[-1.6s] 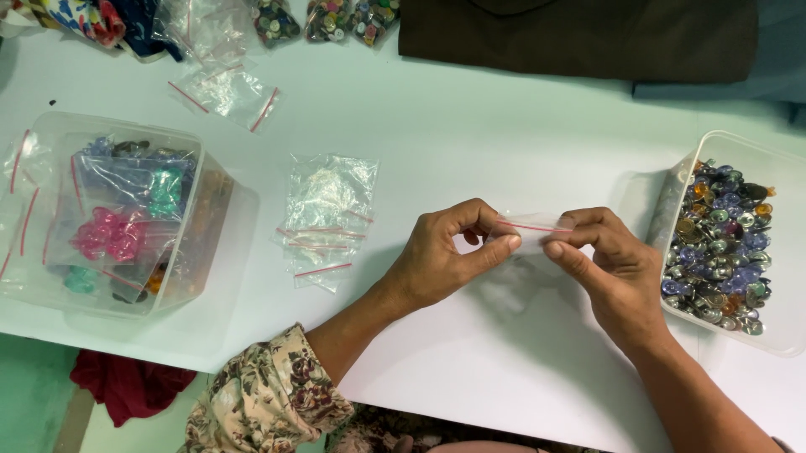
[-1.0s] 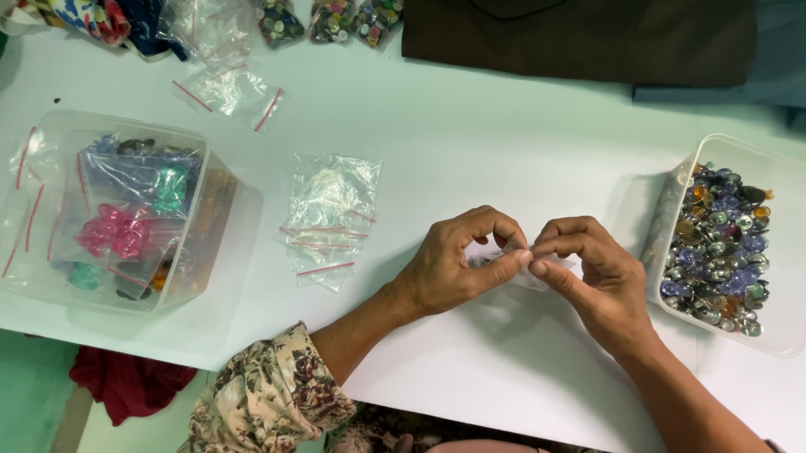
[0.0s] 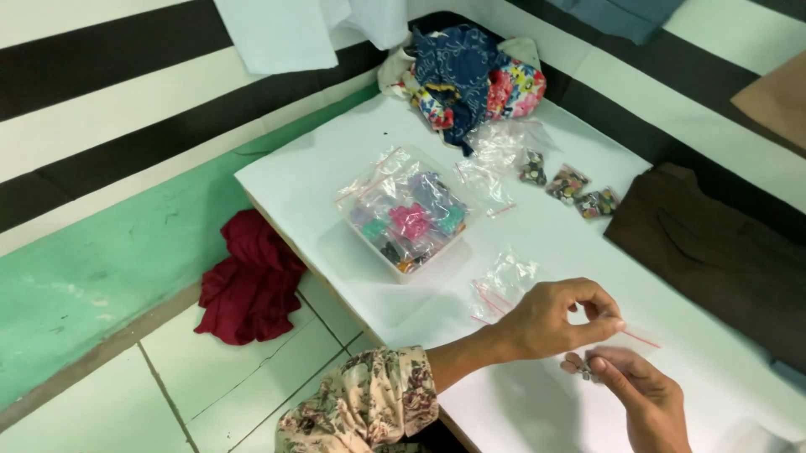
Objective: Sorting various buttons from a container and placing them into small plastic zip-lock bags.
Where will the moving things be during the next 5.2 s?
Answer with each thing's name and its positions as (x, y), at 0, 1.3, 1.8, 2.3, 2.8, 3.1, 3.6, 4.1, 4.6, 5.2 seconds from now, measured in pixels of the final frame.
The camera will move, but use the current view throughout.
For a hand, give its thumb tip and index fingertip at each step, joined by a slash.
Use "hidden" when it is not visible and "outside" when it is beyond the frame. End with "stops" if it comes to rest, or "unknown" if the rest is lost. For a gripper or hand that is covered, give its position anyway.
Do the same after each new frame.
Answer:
zip-lock bag of metal buttons: (607, 352) hidden (417, 230) stops
left hand: (616, 325)/(612, 324) (545, 261)/(548, 247) outside outside outside outside outside outside outside (653, 388)/(650, 384)
right hand: (593, 364)/(587, 362) (547, 272)/(555, 247) outside outside outside outside outside outside outside (665, 407)/(666, 405)

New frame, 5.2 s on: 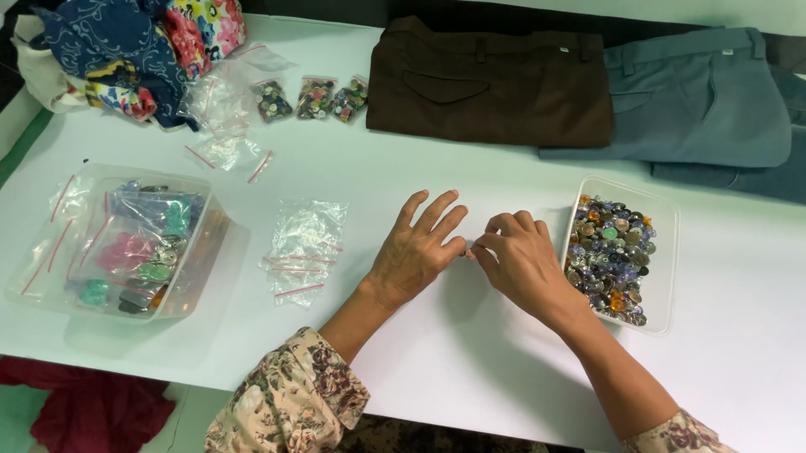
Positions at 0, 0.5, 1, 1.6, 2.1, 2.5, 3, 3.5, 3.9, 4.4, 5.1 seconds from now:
bronze button: hidden hidden hidden hidden hidden (538, 250) (456, 276) stops
bronze button: hidden hidden hidden hidden hidden (593, 244) (472, 273) stops
left hand: (460, 246)/(451, 247) (491, 236)/(497, 236) (592, 227)/(592, 227) (584, 228)/(584, 224) (586, 236)/(588, 230) (533, 252)/(525, 247) (447, 275)/(443, 276) (438, 267)/(442, 262) (438, 264)/(445, 261) (556, 234)/(562, 229) (585, 230)/(584, 231)
right hand: (480, 253)/(482, 250) (511, 246)/(508, 240) (621, 239)/(619, 229) (615, 272)/(611, 264) (624, 261)/(620, 250) (603, 251)/(605, 241) (482, 274)/(479, 268) (484, 269)/(474, 261) (485, 271)/(475, 260) (638, 243)/(631, 230) (612, 261)/(614, 256)

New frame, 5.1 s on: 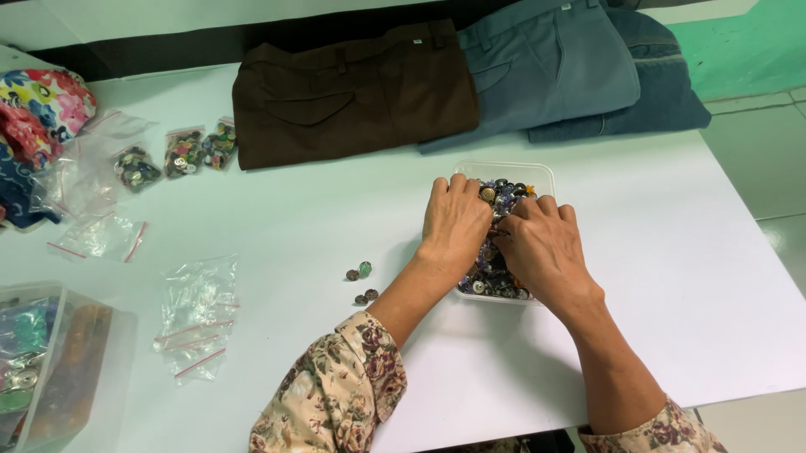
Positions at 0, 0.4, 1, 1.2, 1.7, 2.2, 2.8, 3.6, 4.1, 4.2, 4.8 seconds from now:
silver shank button: hidden hidden hidden (389, 296) (350, 331) (350, 328) hidden hidden hidden hidden hidden
metal shank button: hidden hidden hidden (406, 294) (368, 324) (360, 322) hidden hidden hidden hidden hidden
left hand: (470, 217)/(470, 218) (480, 214)/(474, 217) (449, 236)/(444, 250) (389, 292)/(390, 295) (349, 325)/(349, 323) (351, 323)/(352, 318) (411, 278)/(410, 272) (477, 225)/(486, 215) (499, 239)/(498, 238) (496, 239)/(493, 238) (483, 222)/(485, 216)
right hand: (504, 240)/(506, 234) (505, 221)/(507, 223) (469, 233)/(465, 230) (418, 293)/(411, 284) (375, 319)/(375, 317) (370, 320)/(366, 313) (427, 283)/(414, 274) (540, 243)/(533, 232) (539, 241)/(530, 233) (536, 239)/(527, 229) (513, 248)/(513, 238)

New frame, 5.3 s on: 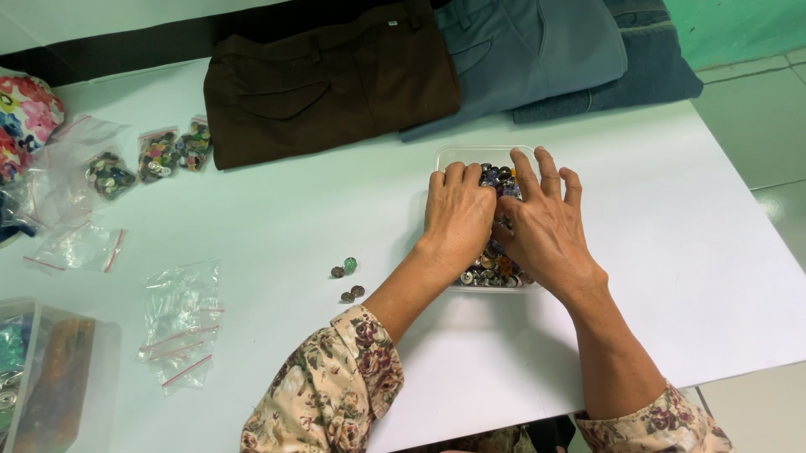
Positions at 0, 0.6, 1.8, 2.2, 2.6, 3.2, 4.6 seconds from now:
left hand: (479, 212)/(482, 206) (450, 234)/(449, 227) (344, 360)/(349, 339) (436, 273)/(440, 265) (471, 212)/(477, 215) (470, 212)/(478, 211) (311, 248)/(309, 239)
right hand: (501, 234)/(502, 218) (447, 239)/(459, 232) (359, 369)/(366, 351) (468, 233)/(467, 223) (521, 209)/(514, 199) (512, 211)/(510, 205) (356, 240)/(346, 230)

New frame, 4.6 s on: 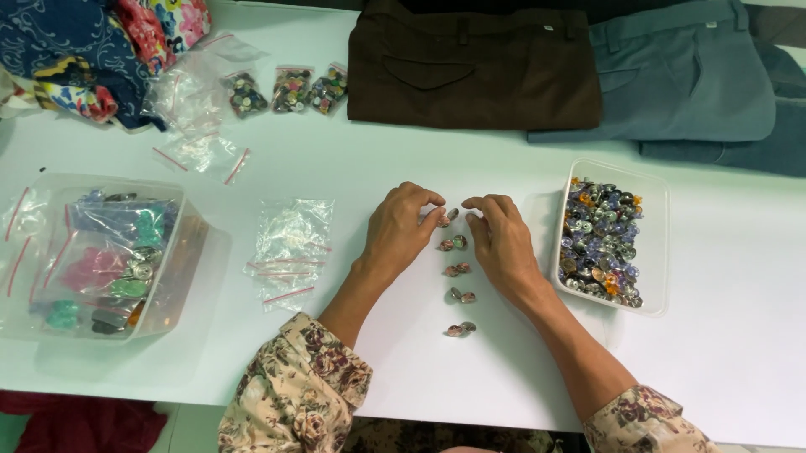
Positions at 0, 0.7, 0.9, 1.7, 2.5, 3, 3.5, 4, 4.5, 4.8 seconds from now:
clear zip-lock bag with red seal: (287, 276) (287, 276) (287, 276) (287, 276) (287, 276) (287, 276) (289, 289) (283, 292) (295, 342) (390, 409)
round silver button: hidden hidden hidden (592, 277) (448, 367) (447, 374) stops
round silver button: hidden hidden hidden (631, 264) (461, 364) stops
left hand: (438, 212)/(436, 203) (583, 221)/(587, 223) (584, 219)/(587, 220) (600, 279)/(597, 270) (442, 379)/(442, 364) (258, 336)/(248, 313) (265, 337)/(262, 312) (256, 333)/(229, 303) (276, 391)/(250, 349) (380, 417)/(377, 410)
right hand: (476, 217)/(468, 205) (638, 236)/(640, 230) (617, 245)/(620, 237) (649, 269)/(623, 266) (465, 370)/(465, 355) (322, 337)/(315, 321) (308, 312)/(307, 304) (301, 301)/(295, 299) (313, 339)/(312, 341) (406, 401)/(400, 386)

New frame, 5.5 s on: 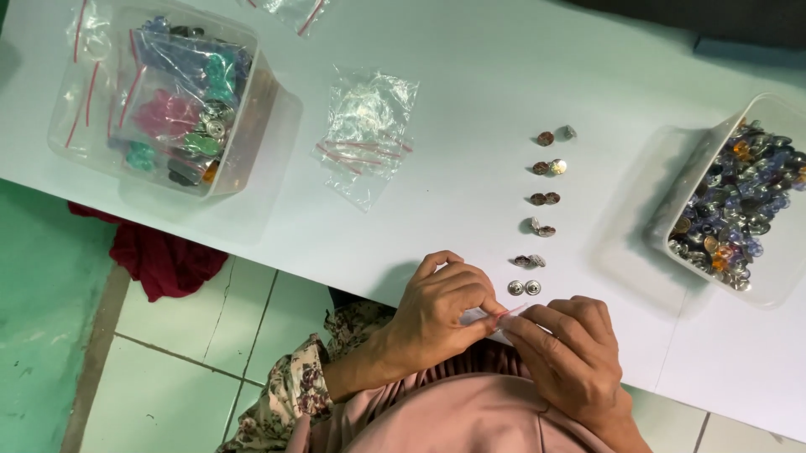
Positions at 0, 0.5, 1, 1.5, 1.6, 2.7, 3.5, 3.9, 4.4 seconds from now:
clear zip-lock bag with red seal: (501, 325) (487, 338) (483, 339) (467, 301) (466, 300) (470, 303) (478, 296) (475, 294) (471, 283)
metal shank button: (547, 232) (547, 232) (547, 232) (547, 232) (547, 232) (547, 232) (547, 232) (547, 232) (512, 252)
silver metal button: (536, 260) (536, 260) (536, 260) (536, 260) (536, 260) (536, 260) (517, 296) hidden hidden
left hand: (507, 318)/(496, 312) (499, 382)/(536, 311) (499, 386)/(529, 324) (489, 347)/(501, 278) (489, 345)/(500, 278) (492, 346)/(502, 279) (500, 340)/(509, 271) (496, 338)/(504, 272) (498, 323)/(501, 253)
right hand: (509, 330)/(509, 318) (517, 368)/(511, 354) (515, 375)/(505, 354) (522, 311)/(525, 288) (515, 310)/(512, 293) (559, 285)/(563, 268) (524, 315)/(524, 293) (579, 252)/(590, 231) (516, 253)/(517, 244)

